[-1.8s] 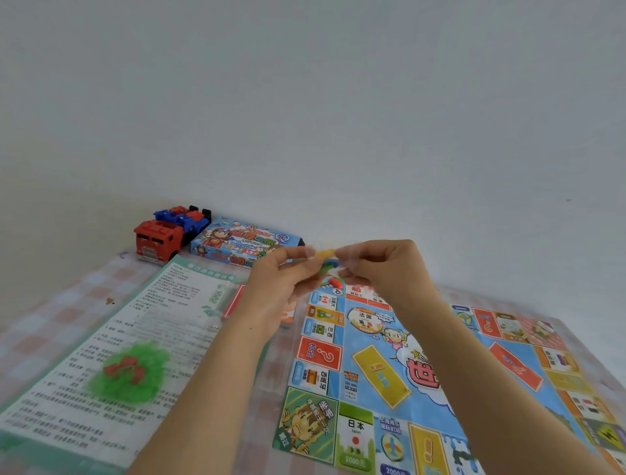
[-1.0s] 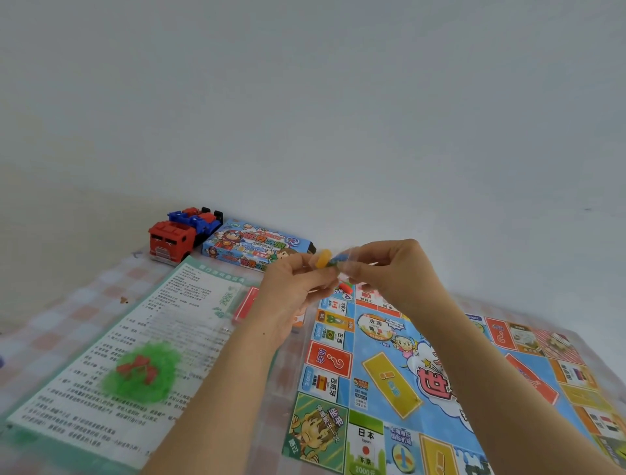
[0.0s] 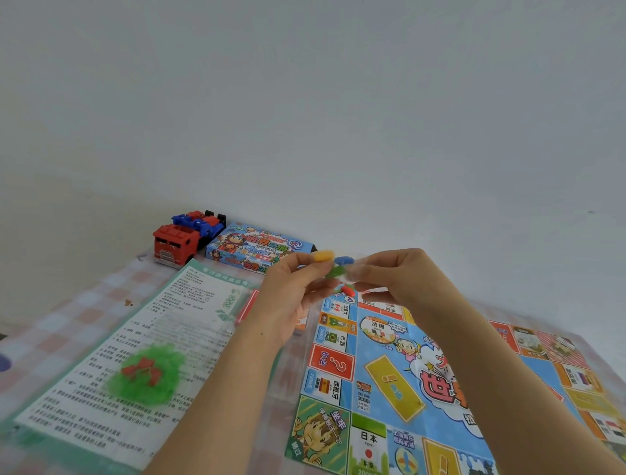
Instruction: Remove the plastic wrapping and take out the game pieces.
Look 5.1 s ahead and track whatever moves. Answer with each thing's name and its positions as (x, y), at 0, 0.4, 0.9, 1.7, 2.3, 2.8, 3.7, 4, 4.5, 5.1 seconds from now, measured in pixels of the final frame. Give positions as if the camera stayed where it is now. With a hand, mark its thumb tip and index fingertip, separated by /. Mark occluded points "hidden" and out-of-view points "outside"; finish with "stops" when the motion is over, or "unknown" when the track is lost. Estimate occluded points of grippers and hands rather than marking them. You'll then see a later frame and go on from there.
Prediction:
green game token: (336, 271) (339, 279) (340, 276) (336, 279) (354, 268) (371, 268) (336, 295) stops
small clear bag with blue and yellow tokens: (334, 260) (337, 264) (336, 261) (337, 267) (330, 258) (303, 250) (304, 250) (308, 250) (317, 252) (397, 274)
left hand: (332, 263)/(329, 259) (338, 270)/(329, 264) (334, 265)/(325, 264) (333, 265)/(331, 267) (325, 259)/(323, 261) (303, 249)/(305, 250) (309, 251)/(310, 252) (311, 252)/(310, 254) (314, 259)/(313, 255) (350, 271)/(352, 273)
right hand: (349, 270)/(349, 273) (346, 273)/(346, 276) (358, 271)/(349, 270) (344, 274)/(346, 280) (362, 273)/(357, 270) (373, 263)/(371, 267) (341, 287)/(331, 287) (353, 272)/(342, 271) (351, 239)/(344, 247) (394, 286)/(395, 257)

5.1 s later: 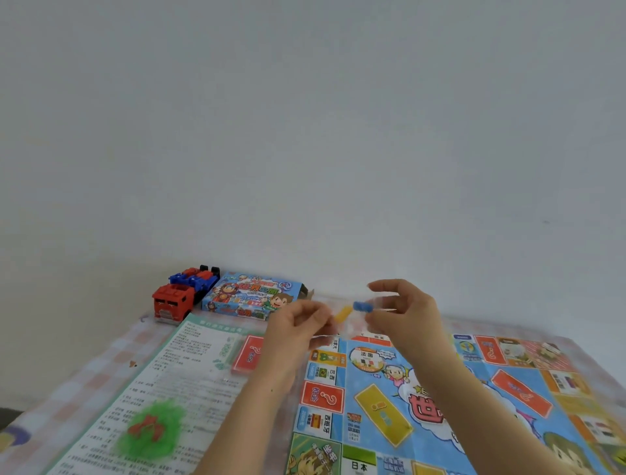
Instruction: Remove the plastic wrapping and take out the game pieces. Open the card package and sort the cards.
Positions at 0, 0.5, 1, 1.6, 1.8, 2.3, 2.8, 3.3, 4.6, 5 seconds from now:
small clear bag with blue and yellow tokens: (353, 310) (388, 346) (308, 386) outside outside outside outside outside stops
stack of red question-mark cards: (250, 355) (250, 355) (250, 355) (250, 355) (250, 355) (250, 355) (250, 355) (250, 355) (219, 335) (221, 331)
clear card package with orange paper stack: (285, 355) (285, 355) (285, 355) (285, 355) (285, 355) (285, 355) (285, 355) (285, 355) hidden (250, 353)
left hand: (328, 308)/(331, 309) (366, 331)/(362, 335) (285, 373)/(273, 367) (196, 373)/(199, 361) (189, 378)/(193, 365) (183, 392)/(191, 390) (174, 418)/(176, 385) (204, 356)/(206, 341) (202, 344)/(206, 341) (204, 346)/(209, 328)
right hand: (369, 317)/(366, 290) (384, 336)/(390, 319) (331, 345)/(329, 341) (229, 408)/(235, 382) (213, 417)/(228, 387) (219, 410)/(232, 405) (179, 448)/(174, 423) (295, 337)/(283, 343) (215, 333)/(229, 345) (210, 339)/(229, 337)

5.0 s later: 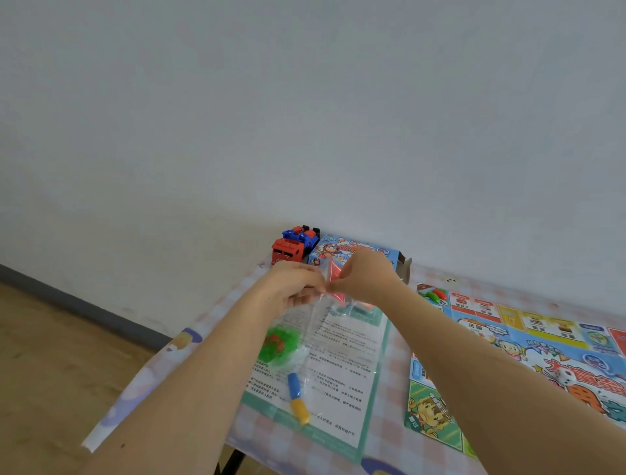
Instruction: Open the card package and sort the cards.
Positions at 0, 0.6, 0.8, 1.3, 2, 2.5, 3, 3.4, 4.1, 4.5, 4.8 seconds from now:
stack of red question-mark cards: (336, 282) (338, 281) (346, 271) (473, 268) (589, 308) (567, 319) (580, 332) (586, 334) (600, 332) (599, 336) (596, 334)
stack of yellow exclamation-mark cards: hidden hidden hidden hidden hidden hidden (534, 328) (534, 326) (523, 319) (536, 324) (530, 324)
left hand: (323, 293)/(326, 279) (322, 292)/(321, 281) (316, 284)/(310, 267) (443, 249)/(428, 252) (565, 302)/(557, 303) (545, 312)/(556, 307) (549, 329)/(555, 320) (555, 330)/(551, 318) (540, 322)/(532, 308) (548, 304)/(557, 310) (541, 311)/(541, 314)
right hand: (326, 288)/(343, 289) (357, 280)/(346, 285) (367, 272)/(352, 276) (487, 272)/(467, 259) (582, 328)/(570, 313) (560, 331)/(574, 317) (557, 340)/(588, 325) (567, 341)/(596, 325) (575, 342)/(576, 355) (574, 343)/(563, 344) (573, 341)/(573, 352)

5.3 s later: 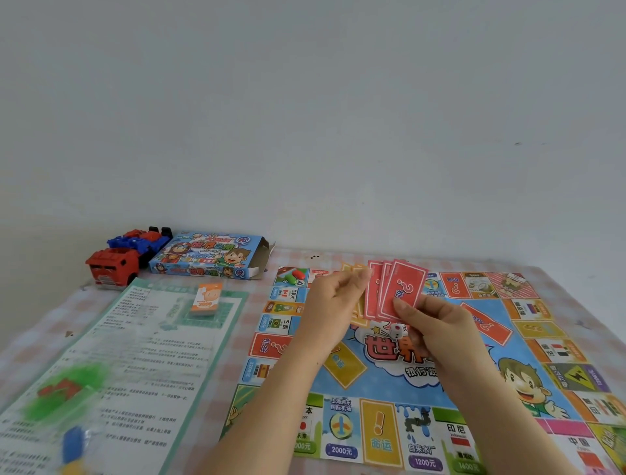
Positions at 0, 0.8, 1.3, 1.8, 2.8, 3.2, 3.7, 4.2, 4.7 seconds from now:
stack of red question-mark cards: (398, 291) (387, 292) (389, 297) (390, 304) (398, 300) (389, 311) (384, 315) (381, 315) (376, 287)
stack of yellow exclamation-mark cards: (356, 294) (345, 285) (357, 284) (359, 288) (359, 292) (360, 284) (361, 274) (360, 268) (336, 258)
left hand: (373, 269)/(380, 285) (377, 275)/(374, 284) (384, 285)/(381, 287) (365, 287)/(374, 291) (355, 303)/(377, 289) (342, 302)/(366, 296) (370, 293)/(378, 290) (376, 282)/(375, 287) (356, 265)/(356, 280)
right hand: (394, 298)/(391, 306) (394, 303)/(400, 294) (395, 294)/(400, 294) (394, 301)/(396, 299) (402, 299)/(402, 295) (392, 310)/(393, 308) (381, 312)/(377, 301) (381, 317)/(375, 302) (365, 311)/(396, 264)

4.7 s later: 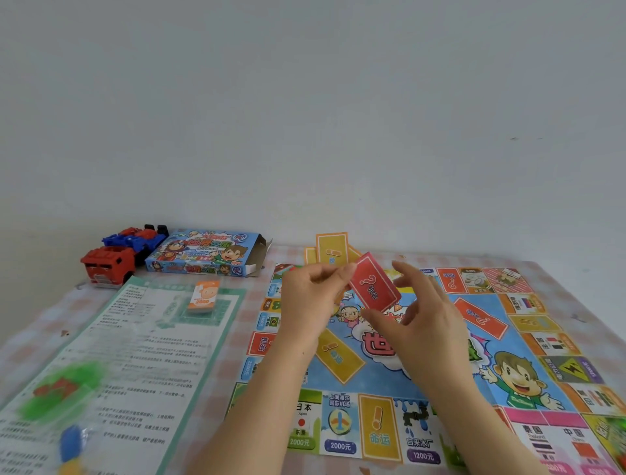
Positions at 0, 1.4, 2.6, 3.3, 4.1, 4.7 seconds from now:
stack of red question-mark cards: (374, 283) (383, 288) (477, 311) (487, 324) stops
stack of yellow exclamation-mark cards: (334, 255) (345, 269) (342, 273) (342, 270) (364, 278) (364, 282)
left hand: (354, 261)/(353, 276) (368, 272)/(369, 280) (354, 268)/(362, 279) (352, 282)/(356, 268) (346, 274)/(350, 272) (347, 271)/(347, 269)
right hand: (363, 307)/(393, 259) (366, 303)/(394, 272) (472, 321)/(481, 316) (434, 266)/(440, 265) (370, 278)/(372, 279) (365, 281)/(372, 293)

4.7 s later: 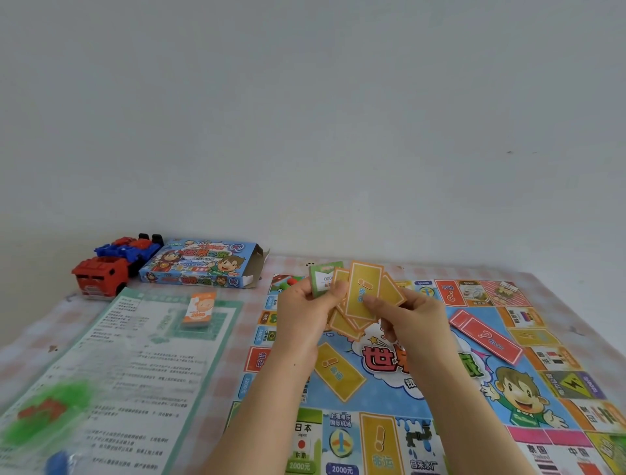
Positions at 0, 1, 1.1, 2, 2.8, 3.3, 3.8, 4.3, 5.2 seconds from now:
stack of yellow exclamation-mark cards: (364, 296) (364, 296) (364, 295) (364, 293) (339, 308) (332, 316) (338, 315) (330, 321) (336, 368)
stack of green-and-white property cards: (326, 278) (315, 277) (312, 277) (305, 272) (190, 352) (166, 357) (161, 337) (180, 359) (173, 363)
left hand: (347, 284)/(347, 282) (345, 280)/(337, 270) (346, 282)/(334, 270) (304, 264)/(298, 250) (199, 336)/(208, 312) (180, 341)/(177, 311) (173, 319)/(166, 295) (190, 319)/(181, 293) (338, 337)/(347, 325)
right hand: (365, 295)/(372, 307) (363, 297)/(372, 307) (362, 298)/(369, 306) (359, 294)/(367, 293) (338, 308)/(341, 303) (330, 313)/(335, 311) (337, 313)/(340, 309) (330, 321)/(334, 315) (345, 365)/(337, 357)

